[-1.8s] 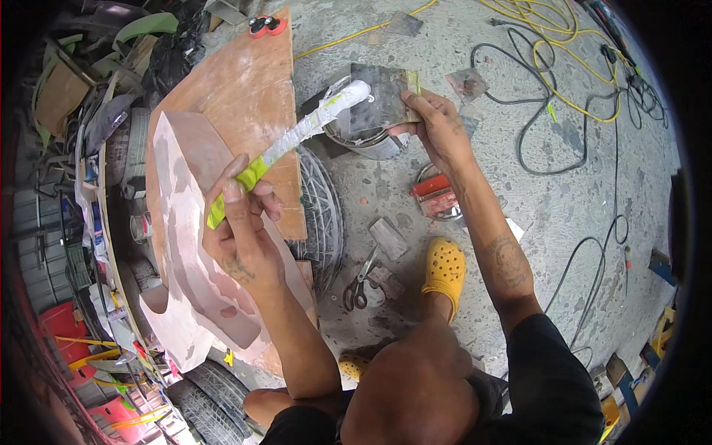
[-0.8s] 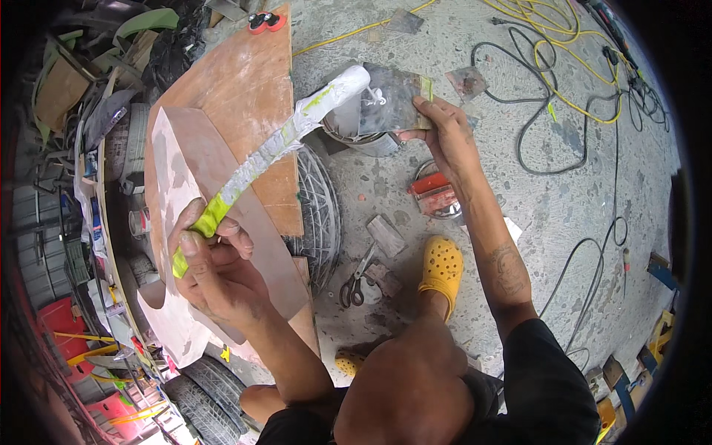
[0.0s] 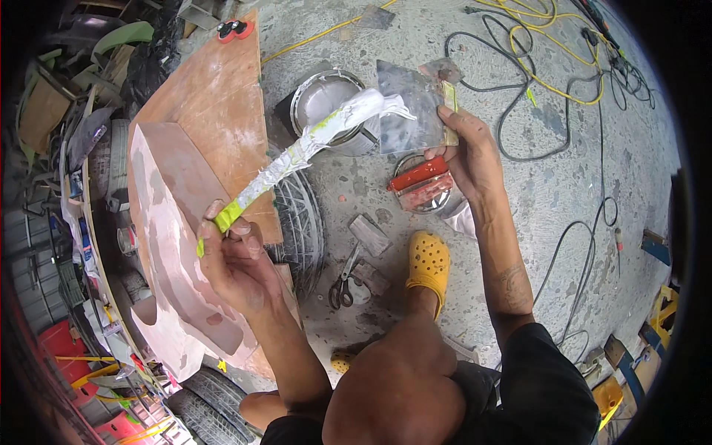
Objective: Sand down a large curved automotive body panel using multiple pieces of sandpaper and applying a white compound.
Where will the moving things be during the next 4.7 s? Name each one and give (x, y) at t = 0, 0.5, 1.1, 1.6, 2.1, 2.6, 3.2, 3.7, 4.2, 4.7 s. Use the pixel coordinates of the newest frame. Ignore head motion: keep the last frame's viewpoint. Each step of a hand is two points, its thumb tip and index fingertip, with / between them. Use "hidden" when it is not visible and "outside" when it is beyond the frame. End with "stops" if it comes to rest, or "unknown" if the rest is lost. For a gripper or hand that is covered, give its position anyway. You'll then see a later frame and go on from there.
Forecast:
green-handled stirring stick coated in white filler: (287, 162) (289, 165) (294, 155) (272, 144) (301, 135) stops
metal putty scraper with yellowish grip: (415, 109) (411, 115) (401, 118) (410, 138) (504, 186) (483, 191) (483, 185) (472, 181) stops
dark metal putty scraper: (444, 116) (444, 116) (444, 116) (444, 116) (444, 116) (432, 119) (440, 98) (433, 159) (435, 162) (423, 165)
left hand: (201, 230)/(217, 200) (213, 229)/(227, 202) (210, 228)/(228, 202) (214, 216)/(228, 206) (336, 168)/(337, 161) (436, 136)/(405, 125) (435, 91)/(428, 83) (426, 164)/(426, 149) (425, 168)/(426, 156) (426, 163)/(420, 145)
right hand: (449, 112)/(434, 117) (444, 119)/(428, 126) (429, 118)/(418, 125) (438, 140)/(428, 147) (520, 196)/(512, 196) (498, 202)/(486, 200) (492, 196)/(482, 188) (483, 190)/(472, 183) stops

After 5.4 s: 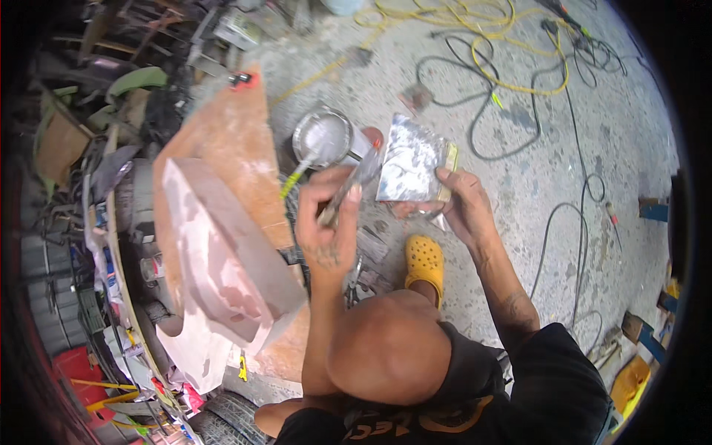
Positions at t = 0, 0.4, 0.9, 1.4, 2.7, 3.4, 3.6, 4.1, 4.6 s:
metal putty scraper with yellowish grip: (416, 165) (338, 299) (274, 398) (295, 400) (296, 414) (313, 410) (313, 403) (314, 406) (306, 408)
dark metal putty scraper: (354, 182) outside outside outside outside outside outside (303, 441) (301, 439)
left hand: (362, 192)/(345, 184) (295, 363)/(257, 377) (289, 420)/(271, 434) (311, 429)/(294, 431) (318, 444)/outside (320, 441)/(302, 434) (337, 443)/(325, 437) (327, 429)/(315, 419) (332, 434)/(313, 431)
right hand: (444, 172)/(427, 174) (372, 298)/(342, 284) (276, 400)/(262, 383) (289, 394)/(282, 387) (278, 410)/(280, 401) (300, 407)/(301, 400) (299, 401)/(301, 393) (299, 404)/(297, 395) (294, 407)/(294, 398)

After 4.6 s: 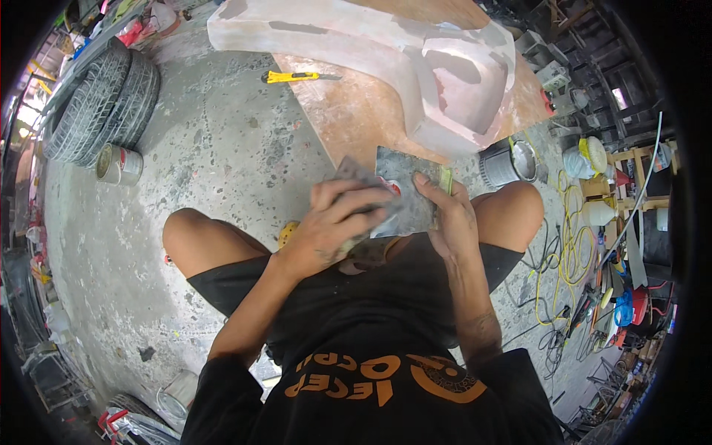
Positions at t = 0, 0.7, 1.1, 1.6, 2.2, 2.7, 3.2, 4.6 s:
metal putty scraper with yellowish grip: (409, 192) (421, 191) (419, 192) (426, 189) (402, 188) (407, 182) (411, 185) (401, 196)
dark metal putty scraper: (362, 200) (329, 191) (372, 198) (355, 219) (348, 183) (357, 197) (320, 203) (328, 204)
left hand: (357, 238)/(381, 213) (345, 222)/(352, 198) (378, 250)/(390, 219) (342, 254)/(374, 238) (337, 211)/(377, 180) (348, 236)/(380, 210) (327, 237)/(359, 219) (313, 218)/(339, 192)
right hand: (421, 179)/(410, 172) (432, 175)/(425, 163) (427, 181)/(417, 173) (437, 176)/(431, 168) (411, 172)/(403, 173) (419, 170)/(411, 161) (423, 170)/(414, 166) (427, 179)/(409, 185)

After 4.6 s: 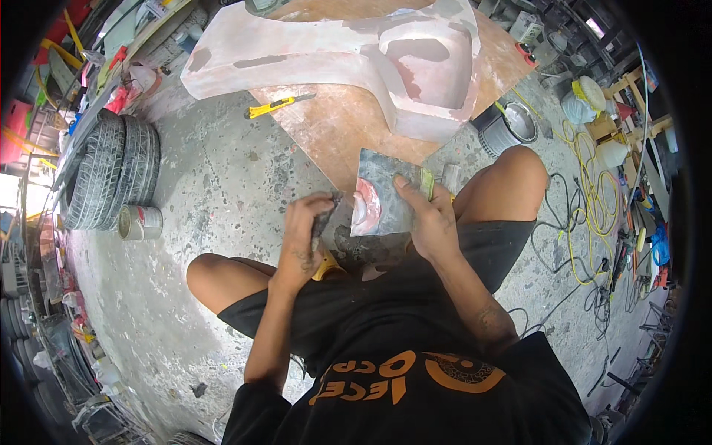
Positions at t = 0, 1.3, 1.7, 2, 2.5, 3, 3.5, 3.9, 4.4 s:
metal putty scraper with yellowish grip: (389, 194) (389, 211) (387, 206) (388, 194) (410, 181) (406, 191) (416, 188) (414, 184) (422, 185)
dark metal putty scraper: (324, 218) (335, 214) (327, 201) (324, 223) (331, 231) (363, 197) (333, 197) (375, 209) (349, 217)
left hand: (315, 234)/(329, 204) (329, 243)/(353, 218) (335, 237)/(359, 211) (325, 248)/(334, 220) (329, 261)/(354, 240) (358, 230)/(385, 202) (330, 223)/(349, 189) (371, 261)/(397, 217) (336, 239)/(354, 217)
right hand: (410, 170)/(395, 181) (398, 194)/(389, 194) (397, 189)/(385, 191) (406, 179)/(394, 181) (430, 159)/(411, 166) (415, 178)/(407, 187) (434, 166)/(419, 167) (425, 170)/(413, 171) (442, 158)/(426, 156)

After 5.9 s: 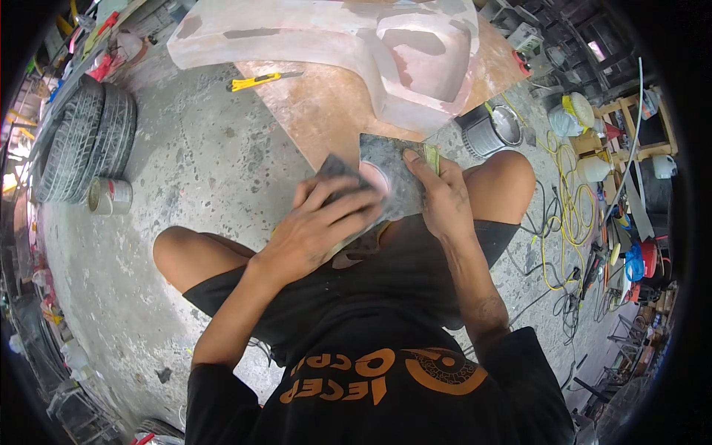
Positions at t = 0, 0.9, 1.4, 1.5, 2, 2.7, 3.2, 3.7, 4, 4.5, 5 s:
metal putty scraper with yellowish grip: (395, 177) (416, 177) (409, 183) (408, 177) (385, 170) (365, 191) (383, 178) (379, 172) (404, 158) (368, 187) (367, 172)
dark metal putty scraper: (345, 194) (333, 185) (356, 192) (356, 185) (318, 193) (282, 192) (335, 209) (344, 200) (308, 221) (285, 189) (309, 214)
left hand: (342, 232)/(374, 208) (329, 215)/(353, 186) (355, 234)/(377, 209) (354, 227)/(375, 202) (313, 214)/(331, 199) (282, 207)/(295, 178) (329, 235)/(342, 217) (338, 226)/(364, 197) (310, 229)/(332, 214) (279, 206)/(299, 173) (305, 245)/(331, 211)
right hand: (411, 153)/(398, 164) (435, 151)/(417, 158) (424, 159)/(411, 169) (421, 163)/(411, 170) (410, 152)/(394, 152) (393, 166)/(382, 185) (406, 155)/(390, 167) (396, 155)/(384, 164) (431, 140)/(407, 144) (388, 170)/(377, 185) (379, 157)/(375, 178)

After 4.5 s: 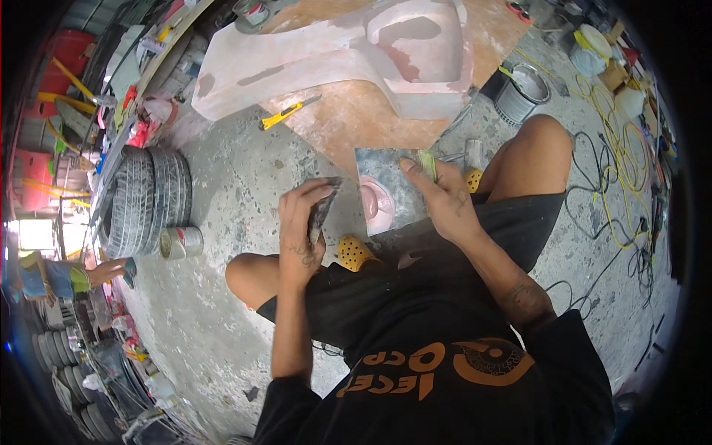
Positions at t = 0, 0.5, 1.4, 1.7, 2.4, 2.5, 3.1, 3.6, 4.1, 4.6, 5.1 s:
metal putty scraper with yellowish grip: (393, 188) (388, 174) (385, 185) (382, 188) (382, 180) (381, 175) (394, 181) (391, 161) (384, 180) (403, 167) (404, 144)
dark metal putty scraper: (322, 208) (347, 225) (311, 197) (323, 201) (321, 192) (343, 204) (355, 193) (340, 216) (333, 194) (333, 196) (342, 192)
left hand: (321, 223)/(329, 191) (350, 253)/(364, 218) (309, 226)/(328, 186) (328, 260)/(347, 213) (326, 233)/(337, 196) (348, 238)/(352, 210) (349, 224)/(371, 193) (345, 226)/(335, 204) (327, 221)/(343, 191) (333, 218)/(341, 192) (352, 219)/(340, 198)
right hand: (405, 167)/(402, 183) (394, 158)/(399, 177) (399, 166)/(383, 170) (390, 166)/(380, 175) (392, 161)/(377, 170) (389, 159)/(373, 167) (401, 157)/(404, 181) (406, 137)/(391, 145) (390, 162)/(383, 168) (411, 147)/(401, 148) (410, 131)/(405, 122)

